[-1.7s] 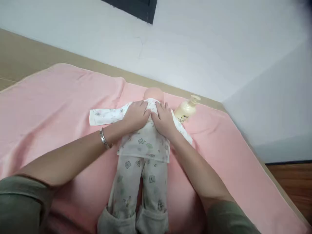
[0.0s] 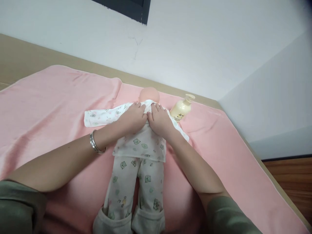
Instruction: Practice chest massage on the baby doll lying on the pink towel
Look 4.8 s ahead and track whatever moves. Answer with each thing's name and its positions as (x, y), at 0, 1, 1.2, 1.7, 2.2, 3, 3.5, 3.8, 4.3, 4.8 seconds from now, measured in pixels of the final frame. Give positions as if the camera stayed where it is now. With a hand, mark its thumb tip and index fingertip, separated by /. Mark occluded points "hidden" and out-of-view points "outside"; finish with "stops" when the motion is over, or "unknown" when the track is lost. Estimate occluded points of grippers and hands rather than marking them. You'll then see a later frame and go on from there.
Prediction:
left hand: (143, 114)/(144, 119) (143, 110)/(144, 108) (143, 110)/(144, 107) (143, 110)/(145, 108) (143, 110)/(145, 107) (143, 110)/(146, 110) (139, 110)/(145, 106) (138, 107)/(144, 104) (171, 84)/(178, 87) (170, 83)/(186, 87)
right hand: (149, 113)/(151, 106) (148, 114)/(149, 106) (149, 112)/(150, 101) (148, 115)/(147, 105) (149, 115)/(147, 102) (150, 114)/(146, 105) (151, 112)/(151, 101) (143, 122)/(145, 108) (187, 95)/(186, 74) (182, 94)/(176, 97)

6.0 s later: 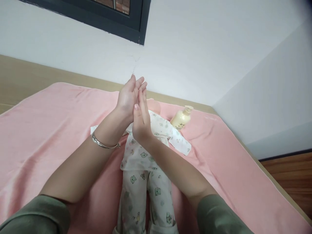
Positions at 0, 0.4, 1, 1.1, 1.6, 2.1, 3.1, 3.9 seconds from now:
left hand: (132, 75)/(146, 78) (148, 103)/(153, 97) unknown
right hand: (137, 103)/(141, 86) (151, 112)/(147, 102) (169, 109)/(159, 100) (171, 108)/(161, 98) (157, 119)/(155, 103) (163, 118)/(160, 101) (158, 126)/(146, 110) (149, 130)/(147, 120)

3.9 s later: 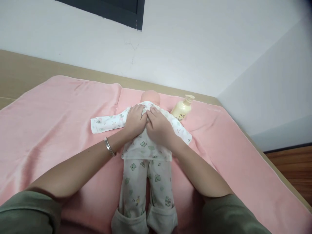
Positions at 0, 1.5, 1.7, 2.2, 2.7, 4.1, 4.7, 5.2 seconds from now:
left hand: (145, 113)/(148, 109) (148, 115)/(147, 118) (149, 115)/(149, 121) (150, 115)/(148, 119) (148, 113)/(146, 117) (144, 112)/(145, 112) (146, 113)/(145, 116) (147, 115)/(146, 117)
right hand: (147, 120)/(146, 110) (154, 112)/(154, 110) (154, 113)/(155, 109) (154, 111)/(154, 114) (154, 113)/(153, 115) (152, 113)/(154, 107) (153, 118)/(152, 120) (152, 113)/(153, 114)

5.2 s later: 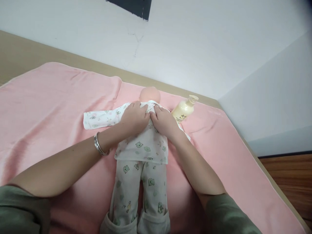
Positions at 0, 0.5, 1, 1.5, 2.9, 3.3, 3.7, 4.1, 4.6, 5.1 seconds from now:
right hand: (152, 112)/(152, 113) (153, 110)/(153, 111) (153, 114)/(150, 117) (150, 115)/(151, 115) (150, 112)/(152, 105) (151, 111)/(153, 105) (152, 113)/(150, 113) (151, 113)/(151, 112) (151, 110)/(151, 107) (152, 111)/(151, 111)

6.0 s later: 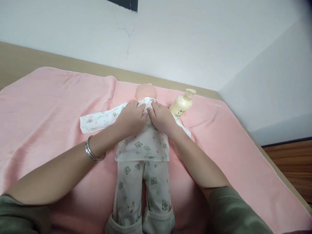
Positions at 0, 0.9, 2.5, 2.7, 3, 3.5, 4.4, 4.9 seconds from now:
left hand: (143, 113)/(143, 117) (142, 110)/(142, 108) (141, 107)/(141, 111) unknown
right hand: (149, 108)/(149, 108) (148, 110)/(148, 106) (148, 114)/(147, 116) (148, 112)/(146, 111) (148, 113)/(147, 111) (149, 108)/(149, 108) (148, 114)/(146, 116) (149, 108)/(147, 103)

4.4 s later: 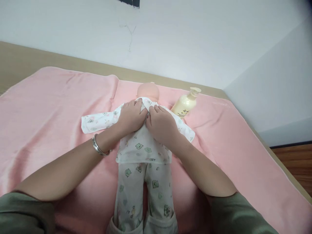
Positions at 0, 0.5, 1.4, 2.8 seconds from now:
left hand: (142, 109)/(143, 109) (143, 109)/(144, 106) (142, 110)/(143, 106) (182, 73)/(195, 80)
right hand: (149, 114)/(147, 116) (151, 108)/(149, 102) (150, 114)/(145, 100) (189, 85)/(188, 77)

